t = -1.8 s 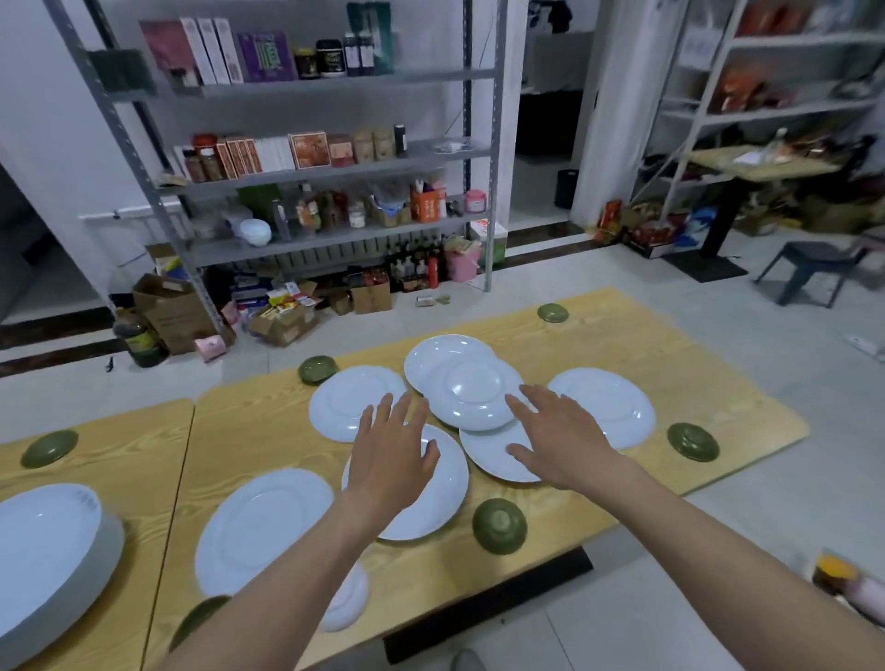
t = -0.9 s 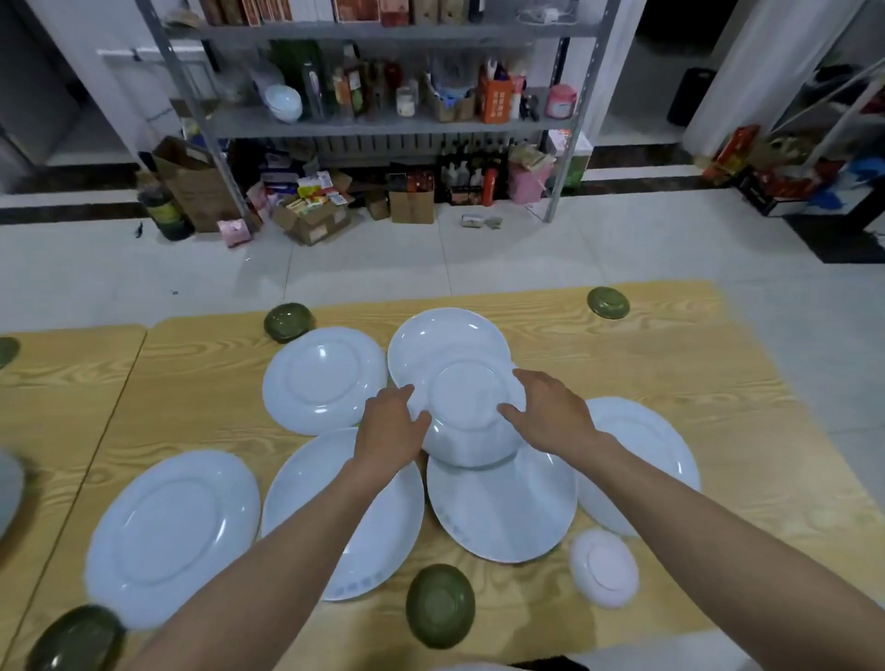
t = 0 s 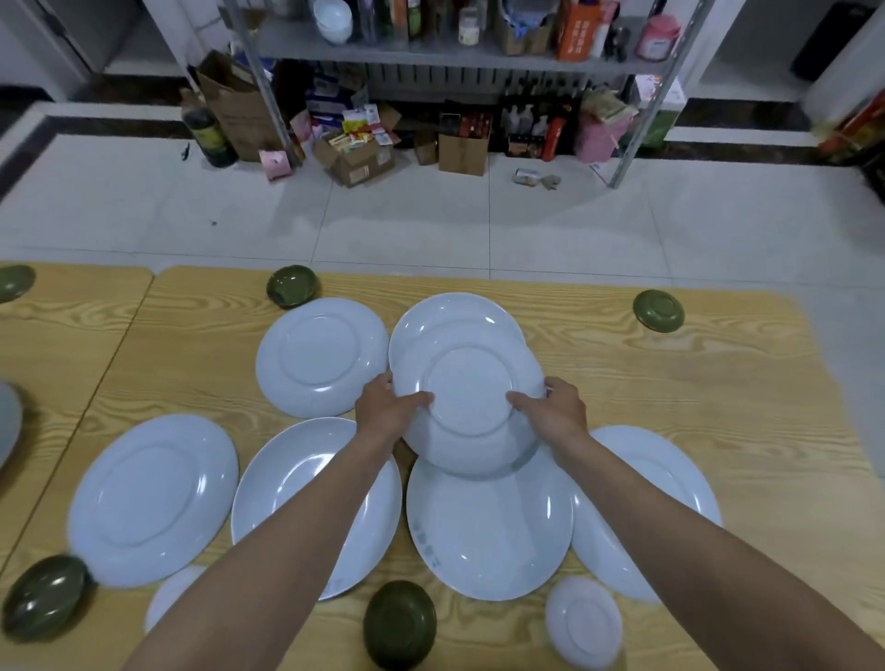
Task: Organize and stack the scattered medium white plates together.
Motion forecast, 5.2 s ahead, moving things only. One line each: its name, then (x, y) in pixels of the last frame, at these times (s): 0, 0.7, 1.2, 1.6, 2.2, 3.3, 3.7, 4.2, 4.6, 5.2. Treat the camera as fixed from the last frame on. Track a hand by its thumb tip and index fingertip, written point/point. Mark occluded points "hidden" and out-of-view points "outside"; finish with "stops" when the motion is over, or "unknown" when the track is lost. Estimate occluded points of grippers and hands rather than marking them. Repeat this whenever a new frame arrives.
medium white plate: (467, 397) (500, 358) (504, 401) (561, 359) (542, 337) (518, 331) (444, 372) (160, 565) outside outside
medium white plate: (455, 318) (455, 318) (455, 318) (455, 318) (441, 356) (394, 347) (301, 393) (55, 597) outside outside
left hand: (432, 391)/(410, 376) (409, 323)/(415, 326) (418, 390)/(424, 352) (430, 393)/(420, 348) (416, 390)/(398, 362) (393, 405)/(334, 364) (311, 475)/(233, 436) outside outside outside
right hand: (508, 392)/(527, 389) (618, 336)/(587, 342) (563, 451)/(566, 419) (598, 412)/(618, 376) (577, 383)/(588, 364) (569, 382)/(579, 351) (514, 430)/(521, 389) (271, 622)/(281, 559) outside outside

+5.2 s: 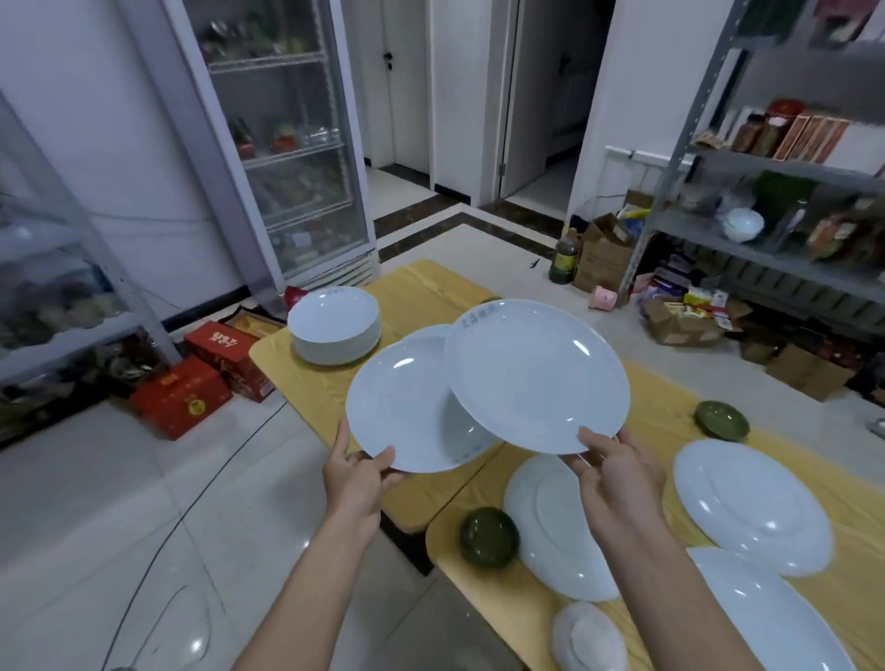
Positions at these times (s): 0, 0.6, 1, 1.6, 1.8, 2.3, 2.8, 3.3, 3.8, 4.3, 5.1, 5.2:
medium white plate: (536, 375) (515, 337) (498, 351) (451, 359) (446, 356) (441, 359) (439, 357) (441, 361) (441, 361) hidden hidden hidden
medium white plate: (415, 401) (398, 305) (385, 295) (353, 277) (345, 275) (336, 300) hidden hidden hidden hidden hidden hidden
left hand: (396, 450)/(348, 418) (402, 383)/(377, 356) (402, 381)/(383, 357) (400, 383)/(389, 356) (398, 383)/(389, 356) (395, 389)/(389, 357) (390, 375)/(394, 352) (535, 439)/(553, 407) outside/(829, 638) outside outside outside
right hand: (574, 432)/(589, 404) (526, 371)/(549, 361) (503, 384)/(530, 379) (463, 386)/(489, 376) (465, 390)/(470, 369) (459, 393)/(470, 382) (469, 387)/(485, 392) (576, 495)/(612, 462) outside outside outside outside

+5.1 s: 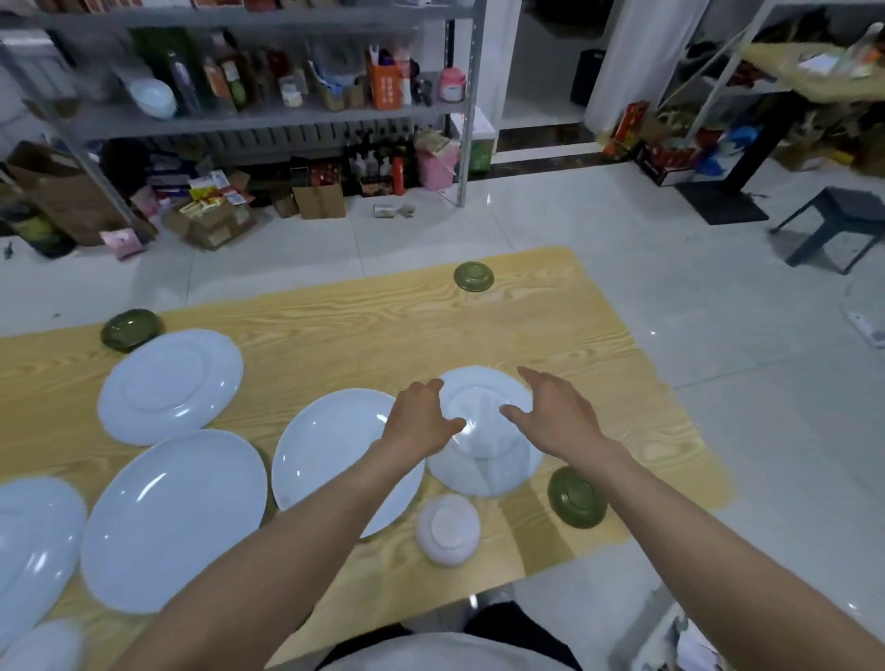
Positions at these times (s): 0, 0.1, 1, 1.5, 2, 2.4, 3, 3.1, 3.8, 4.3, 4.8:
medium white plate: (481, 430) (481, 430) (482, 415) (502, 353) (511, 373) (503, 356) (505, 344) (499, 346) (495, 421) (492, 408) (482, 405)
left hand: (465, 421)/(437, 382) (475, 417)/(438, 382) (474, 399)/(427, 392) (470, 350)/(445, 337) (460, 377)/(461, 366) (458, 377)/(452, 344) (426, 394)/(405, 369) (416, 412)/(394, 384) (367, 525)/(343, 500) (353, 529)/(328, 521) (358, 532)/(308, 509)
right hand: (503, 404)/(522, 366) (515, 408)/(540, 383) (513, 407)/(535, 406) (532, 356)/(552, 336) (557, 399)/(577, 381) (580, 365)/(588, 344) (553, 381)/(557, 356) (546, 388)/(547, 365) (529, 492)/(539, 454) (530, 475)/(539, 443) (524, 465)/(526, 433)

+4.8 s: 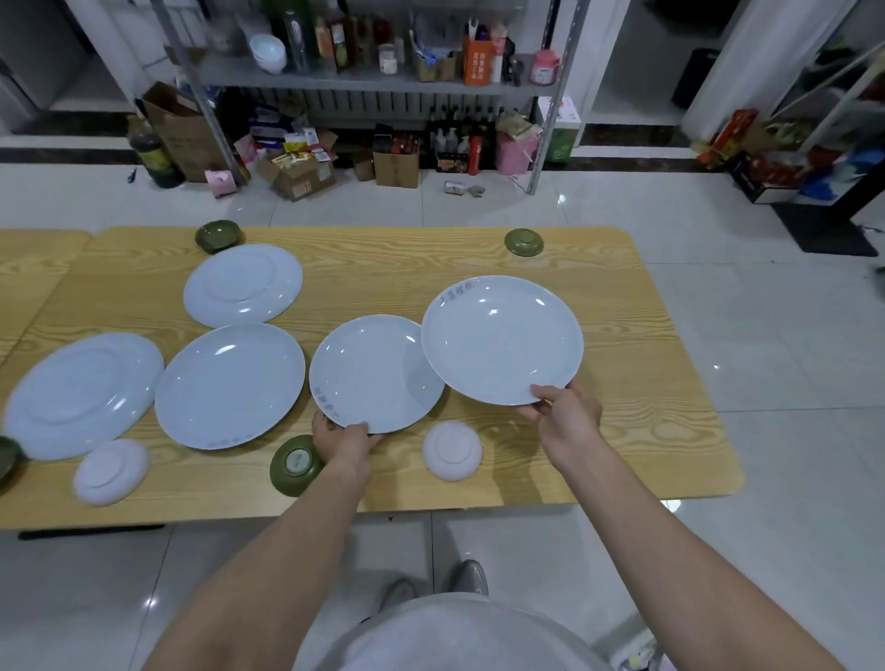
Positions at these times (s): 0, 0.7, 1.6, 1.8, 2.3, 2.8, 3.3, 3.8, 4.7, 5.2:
medium white plate: (502, 339) (422, 302) (89, 339) (11, 345) outside outside outside outside outside outside
medium white plate: (376, 374) (312, 368) outside outside outside outside outside outside outside hidden
left hand: (371, 427)/(333, 400) (330, 433)/(264, 406) outside outside outside outside outside outside outside outside
right hand: (528, 393)/(536, 367) (462, 366)/(466, 333) (63, 448)/(79, 395) outside outside outside outside outside outside outside

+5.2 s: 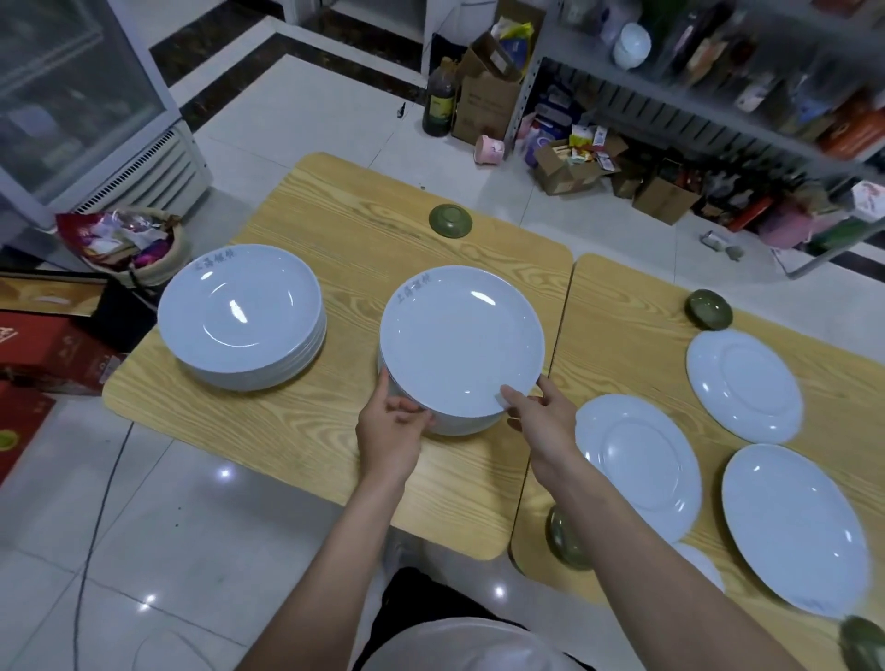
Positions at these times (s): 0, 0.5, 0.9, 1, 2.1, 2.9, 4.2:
left hand: (429, 413)/(387, 361) (642, 460)/(625, 397) (880, 592)/(861, 510) outside/(877, 518) (853, 413)/(830, 365) (751, 369)/(699, 371) (752, 378)/(702, 372)
right hand: (502, 388)/(518, 368) (671, 473)/(700, 416) outside outside outside (796, 390)/(807, 404) (800, 379)/(800, 397)

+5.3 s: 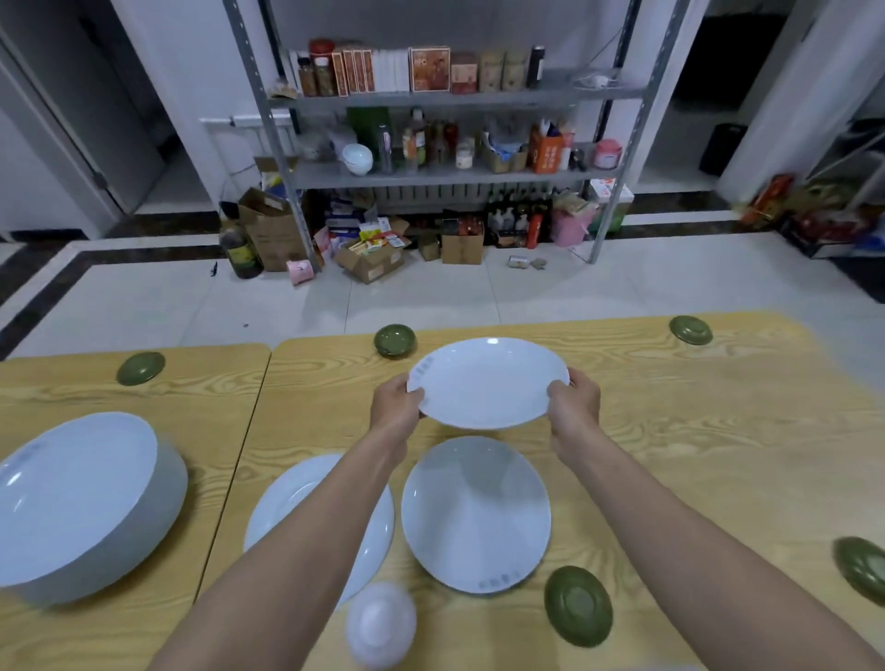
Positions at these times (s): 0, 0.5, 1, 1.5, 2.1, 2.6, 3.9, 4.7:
medium white plate: (488, 382) (548, 459) (630, 507) (625, 504) (597, 471) (559, 453) outside (81, 528)
medium white plate: (476, 513) (476, 513) (476, 513) (476, 513) (470, 513) (468, 520) outside (5, 631)
left hand: (420, 400)/(435, 380) (453, 460)/(439, 423) (525, 585)/(498, 532) (522, 591)/(494, 548) (475, 585)/(428, 544) (473, 591)/(412, 543) outside outside
right hand: (552, 394)/(543, 371) (605, 513)/(628, 470) (684, 576)/(706, 524) (680, 572)/(703, 523) (646, 531)/(672, 492) (614, 510)/(640, 468) outside/(401, 628) (133, 592)/(216, 503)

